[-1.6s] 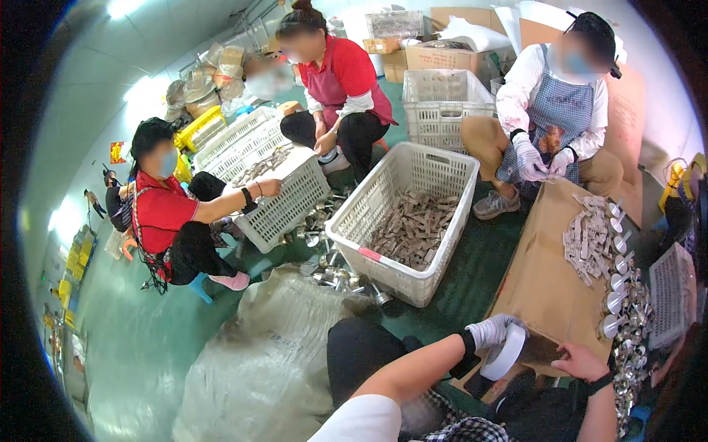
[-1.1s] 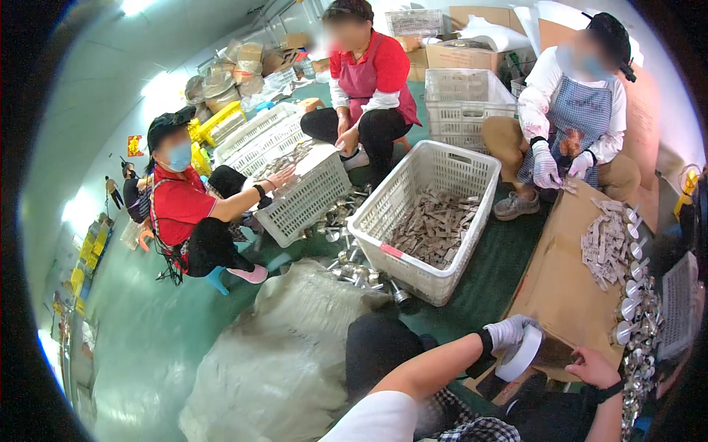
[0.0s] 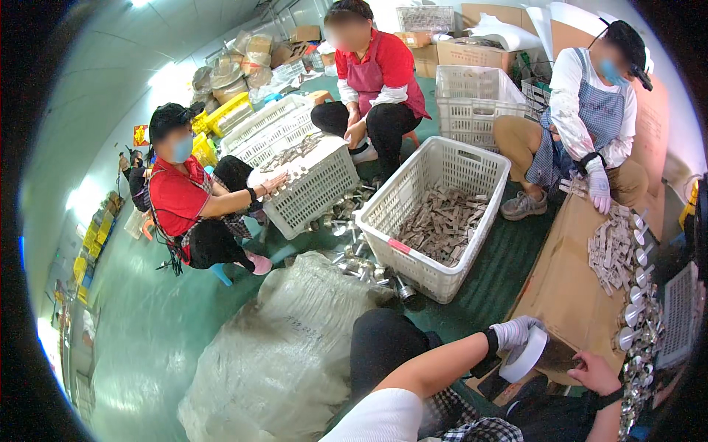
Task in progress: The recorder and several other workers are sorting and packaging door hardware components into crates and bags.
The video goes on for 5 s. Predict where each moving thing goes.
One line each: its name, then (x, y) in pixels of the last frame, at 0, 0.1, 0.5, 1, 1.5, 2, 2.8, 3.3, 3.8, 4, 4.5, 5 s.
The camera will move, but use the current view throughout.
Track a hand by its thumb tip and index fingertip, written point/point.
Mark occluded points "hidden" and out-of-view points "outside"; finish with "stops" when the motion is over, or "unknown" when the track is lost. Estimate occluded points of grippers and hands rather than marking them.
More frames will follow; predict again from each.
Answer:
left hand: (538, 349)/(547, 342) (541, 349)/(550, 342) (530, 349)/(537, 342) (529, 339)/(531, 346) (529, 345)/(534, 340) (534, 352)/(542, 347) (530, 338)/(534, 343) (527, 352)/(535, 344) (534, 341)/(540, 339) (538, 344)/(545, 344) (528, 352)/(534, 345) (529, 338)/(535, 339)
right hand: (572, 379)/(578, 365) (575, 380)/(582, 364) (568, 370)/(573, 360) (576, 363)/(587, 354) (574, 367)/(585, 357) (569, 367)/(577, 356) (575, 367)/(585, 358) (576, 366)/(585, 355) (576, 369)/(585, 359) (583, 372)/(590, 363) (573, 368)/(582, 360) (575, 370)/(584, 359)

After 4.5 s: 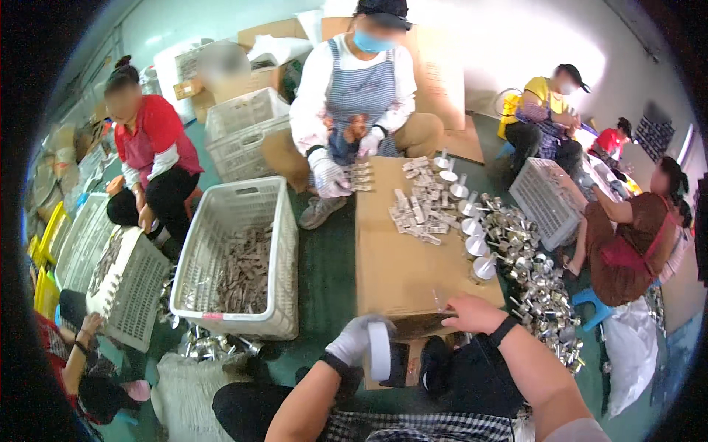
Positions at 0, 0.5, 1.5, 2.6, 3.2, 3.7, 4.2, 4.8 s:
white tape roll: (379, 350) (382, 350) (385, 352) (357, 350) (336, 321) (338, 344) (375, 346) (394, 332)
left hand: (390, 340)/(392, 330) (384, 328)/(390, 325) (393, 339)/(397, 331) (369, 337)/(370, 326) (353, 323)/(358, 321) (347, 327)/(353, 330) (380, 330)/(385, 327) (393, 320)/(397, 313)
right hand: (447, 326)/(453, 313) (451, 326)/(454, 310) (453, 322)/(459, 313) (508, 390)/(511, 387) outside outside (492, 414)/(492, 409) (585, 335)/(593, 328)

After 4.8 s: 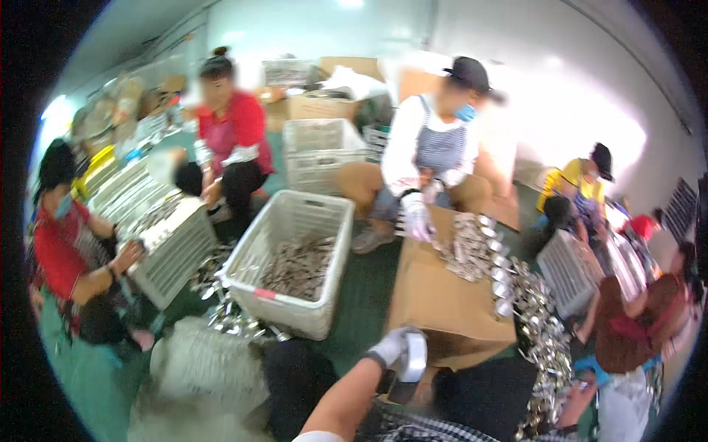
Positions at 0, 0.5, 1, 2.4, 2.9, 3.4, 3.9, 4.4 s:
white tape roll: (413, 356) (419, 356) (401, 371) (401, 370) (394, 381) stops
metal tape cutter: (582, 382) (528, 312) (440, 334) (415, 339) (403, 353) stops
left hand: (414, 345)/(420, 339) (422, 344)/(428, 339) (408, 361)/(411, 353) (413, 360)/(414, 351) (403, 358)/(408, 354) (401, 360)/(407, 356) (398, 360)/(404, 355) (399, 354)/(406, 352)
right hand: (579, 384)/(588, 379) (514, 340)/(533, 320) (429, 360)/(442, 332) (414, 365)/(411, 348) (410, 373)/(404, 358) stops

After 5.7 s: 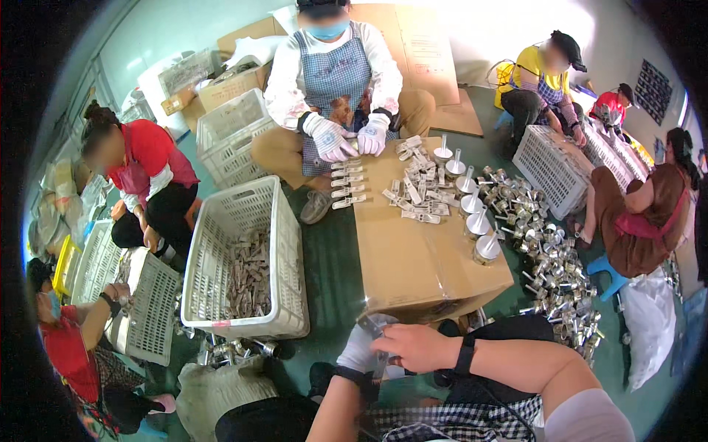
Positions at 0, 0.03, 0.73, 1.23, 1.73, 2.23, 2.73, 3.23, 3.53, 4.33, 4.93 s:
white tape roll: (389, 362) (389, 362) (382, 345) (389, 341) (388, 342) (384, 343) (386, 343) (379, 341) (381, 342) (395, 339) (403, 331)
metal tape cutter: (376, 345) (376, 345) (380, 332) (404, 329) (407, 336) (405, 340) (406, 347) (401, 351) (402, 359) (411, 352) (425, 348)
left hand: (386, 332)/(392, 325) (386, 332)/(392, 325) (393, 338)/(396, 326) (386, 321)/(391, 314) (392, 329)/(395, 319) (387, 327)/(390, 319) (383, 322)/(391, 319) (379, 312)/(389, 315) (379, 310)/(388, 310) (390, 311)/(402, 310) (405, 315)/(409, 309)
right hand: (396, 364)/(378, 352) (396, 364)/(378, 352) (390, 362)/(380, 344) (388, 354)/(401, 333) (387, 362)/(405, 341) (384, 363)/(404, 342) (384, 365)/(402, 342) (382, 378)/(397, 363) (384, 384)/(401, 372) (396, 375)/(412, 364) (407, 371)/(424, 357)

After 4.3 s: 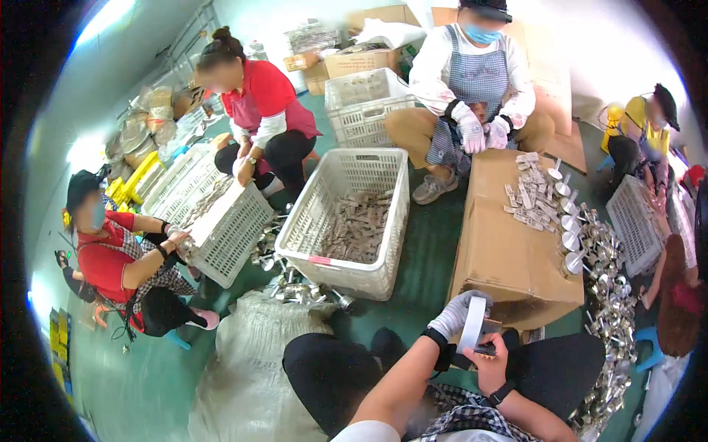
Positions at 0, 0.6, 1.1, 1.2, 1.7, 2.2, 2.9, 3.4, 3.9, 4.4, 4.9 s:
white tape roll: (472, 325) (478, 322) (468, 324) (464, 327) (461, 337) (464, 333) (463, 344) (457, 342) (453, 350) (458, 348) (469, 340)
metal tape cutter: (487, 337) (501, 336) (496, 326) (487, 330) (479, 349) (482, 346) (482, 354) (475, 351) (565, 276) (489, 355) (498, 334)
left hand: (478, 298)/(488, 301) (486, 308)/(491, 304) (473, 298)/(481, 299) (473, 301)/(480, 306) (471, 315)/(478, 314) (478, 323)/(479, 309) (473, 327)/(479, 318) (466, 320)/(473, 322) (464, 325)/(470, 329) (471, 322)/(477, 328) (477, 325)/(481, 303)
right hand: (466, 354)/(483, 350) (477, 353)/(497, 345) (472, 342)/(493, 332) (463, 345)/(484, 336) (454, 364)/(473, 359) (459, 363)/(478, 358) (457, 371)/(478, 365) (455, 367)/(474, 361) (542, 287)/(558, 287) (462, 370)/(487, 359) (475, 345)/(491, 343)

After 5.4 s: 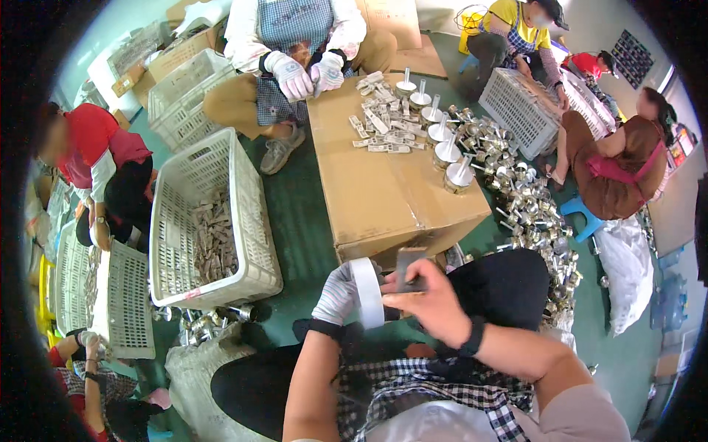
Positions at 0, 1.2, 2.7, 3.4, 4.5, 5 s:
white tape roll: (366, 293) (358, 308) (362, 305) stops
metal tape cutter: (409, 273) (478, 191) (464, 204) (390, 290) (388, 299) (387, 299)
left hand: (373, 279)/(373, 271) (366, 296)/(363, 284) (371, 294)/(367, 281) (364, 285)/(366, 274) stops
right hand: (390, 300)/(409, 282) (453, 213)/(474, 200) (445, 223)/(458, 210) (373, 323)/(385, 291) (367, 331)/(382, 304) (367, 333)/(381, 307)

